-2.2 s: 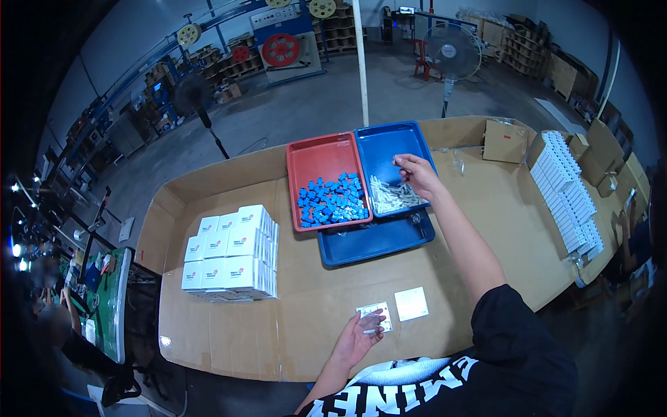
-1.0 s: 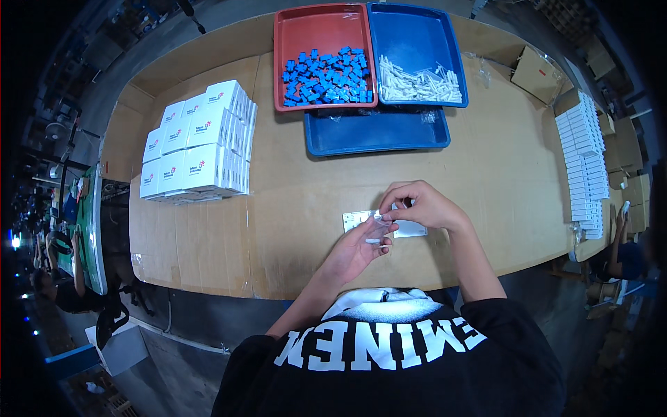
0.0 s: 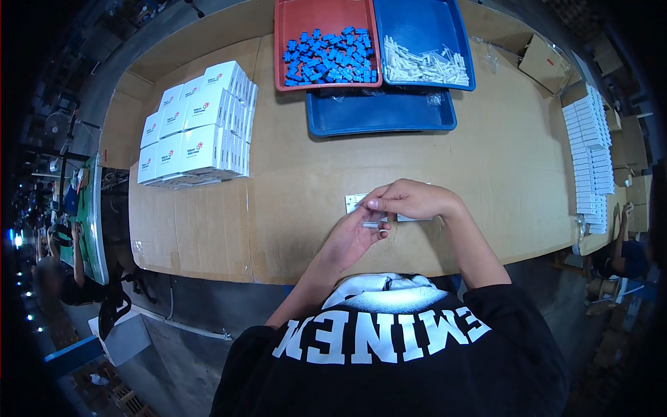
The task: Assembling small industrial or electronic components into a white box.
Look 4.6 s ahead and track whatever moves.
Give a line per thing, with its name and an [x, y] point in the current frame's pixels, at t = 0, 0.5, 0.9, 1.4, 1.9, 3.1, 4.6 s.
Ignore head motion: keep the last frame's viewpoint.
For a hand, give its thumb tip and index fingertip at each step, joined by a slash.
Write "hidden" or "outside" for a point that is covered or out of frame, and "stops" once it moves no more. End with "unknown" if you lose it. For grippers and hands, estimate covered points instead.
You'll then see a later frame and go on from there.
white wall plug: hidden hidden hidden hidden [401, 73] [434, 77] [378, 211]
right hand: [371, 203]/[369, 213] [366, 209]/[368, 217] [367, 202]/[373, 216] [401, 86]/[403, 78] [398, 74]/[402, 69] [441, 85]/[434, 75] [388, 215]/[381, 212]

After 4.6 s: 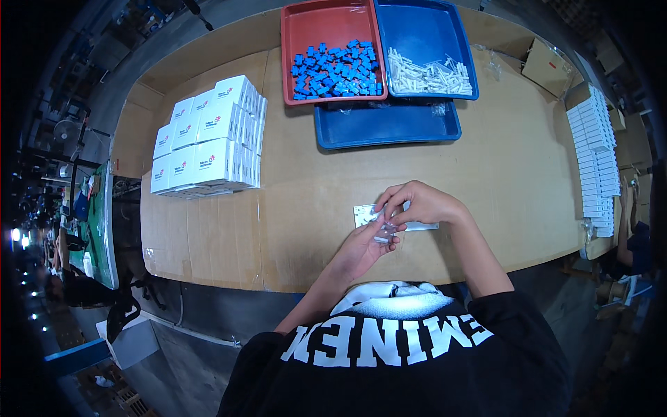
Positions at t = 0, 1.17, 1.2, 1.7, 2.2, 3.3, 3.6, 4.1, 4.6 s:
small clear plastic bag: [384, 231] [382, 237] [383, 237] [382, 232] [378, 232] [380, 205] [387, 210] [383, 222] [381, 221]
thin white cable tie: hidden hidden hidden hidden [443, 83] [402, 174] [404, 193] [386, 214] [382, 217]
left hand: [377, 216]/[395, 219] [375, 215]/[395, 216] [375, 216]/[395, 217] [373, 216]/[396, 218] [373, 219]/[391, 215] [366, 191]/[394, 191] [373, 197]/[401, 197] [376, 205]/[396, 209] [373, 203]/[395, 206]
right hand: [395, 225]/[388, 223] [378, 219]/[378, 232] [377, 220]/[377, 235] [437, 106]/[435, 104] [445, 87]/[446, 88] [419, 176]/[417, 169] [418, 191]/[414, 186] [396, 211]/[391, 208] [395, 221]/[389, 220]

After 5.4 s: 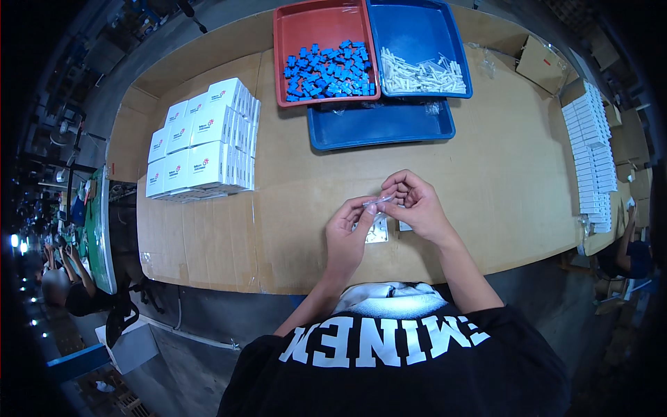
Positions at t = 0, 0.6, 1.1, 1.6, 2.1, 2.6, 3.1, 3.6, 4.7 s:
small clear plastic bag: [376, 206] [373, 210] [374, 209] [375, 210] [373, 213] [375, 219] [376, 220] [380, 221] [379, 211]
left hand: [370, 207]/[374, 199] [363, 206]/[367, 199] [363, 206]/[365, 201] [363, 206]/[364, 202] [367, 209]/[367, 205] [370, 213]/[369, 208] [373, 213]/[373, 208] [368, 215]/[376, 216] [365, 211]/[368, 208]
right hand: [381, 207]/[386, 188] [382, 203]/[379, 200] [385, 200]/[382, 196] [386, 202]/[384, 199] [381, 207]/[379, 201] [381, 211]/[379, 207] [382, 211]/[380, 208] [392, 215]/[388, 214] [389, 209]/[382, 200]

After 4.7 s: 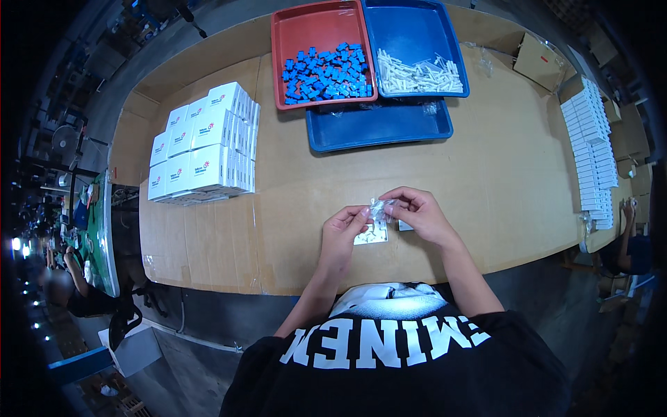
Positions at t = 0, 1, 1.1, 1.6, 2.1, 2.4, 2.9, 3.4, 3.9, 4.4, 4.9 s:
right hand: [388, 209]/[381, 200] [386, 211]/[383, 209] [385, 212]/[382, 210] [386, 206]/[385, 204] [388, 211]/[382, 209] [392, 216]/[385, 217] [383, 219]/[376, 202] stops

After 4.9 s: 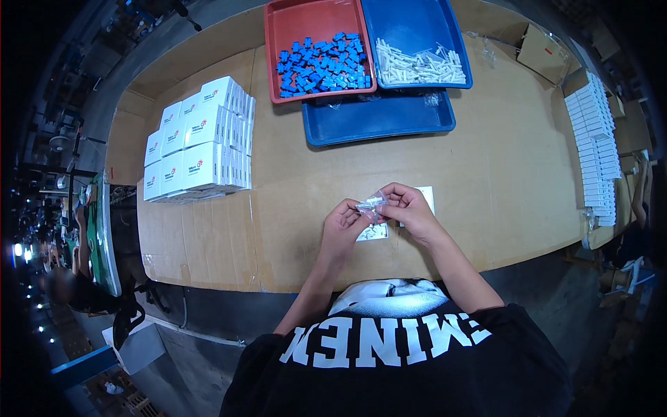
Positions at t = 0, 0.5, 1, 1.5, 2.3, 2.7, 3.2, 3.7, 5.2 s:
small clear plastic bag: [372, 206] [370, 206] [368, 209] [368, 210] [367, 218] stops
left hand: [371, 213]/[367, 209] [362, 210]/[359, 208] [358, 211]/[363, 201] [349, 206]/[361, 205] [362, 225]/[361, 214] [360, 228]/[358, 221] [358, 231]/[357, 222] [360, 235]/[359, 224] [373, 238]/[353, 203]
right hand: [379, 207]/[375, 198] [381, 204]/[378, 197] [383, 207]/[381, 203] [387, 207]/[384, 205] [382, 224]/[381, 215] [382, 227]/[384, 222] [382, 228]/[383, 224] [383, 230]/[382, 225] [316, 47]/[318, 39]

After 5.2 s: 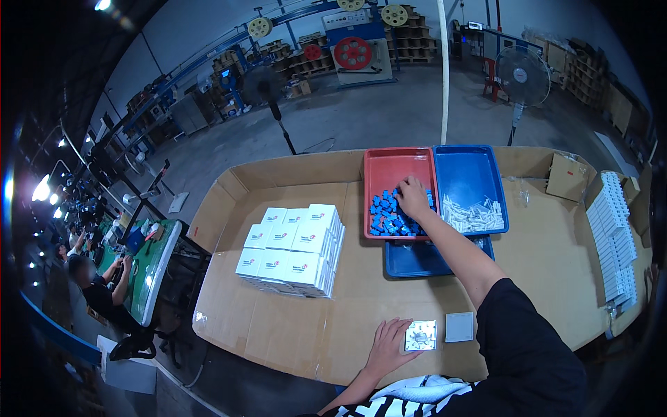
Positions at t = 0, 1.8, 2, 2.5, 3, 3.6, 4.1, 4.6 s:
small clear plastic bag: [420, 337] [420, 337] [420, 337] hidden hidden [413, 331] [411, 330] [394, 333]
white square box base: [420, 336] [420, 336] [420, 336] [420, 336] [420, 336] [415, 330] [412, 328] [396, 334]
small blue connector: hidden [439, 296] [423, 316] [411, 326] [409, 322] [407, 317] [407, 314] [411, 339]
left hand: [421, 351]/[410, 322] [419, 351]/[407, 321] [419, 350]/[405, 319] [417, 352]/[406, 318] [416, 351]/[406, 319] [415, 349]/[401, 319] [413, 347]/[397, 319] [377, 324]/[404, 316]
right hand: [397, 195]/[399, 188] [445, 299]/[437, 291] [424, 324]/[426, 311] [413, 332]/[413, 321] [413, 335]/[411, 323] [445, 336]/[439, 316] [457, 334]/[454, 324] [450, 329]/[453, 314]

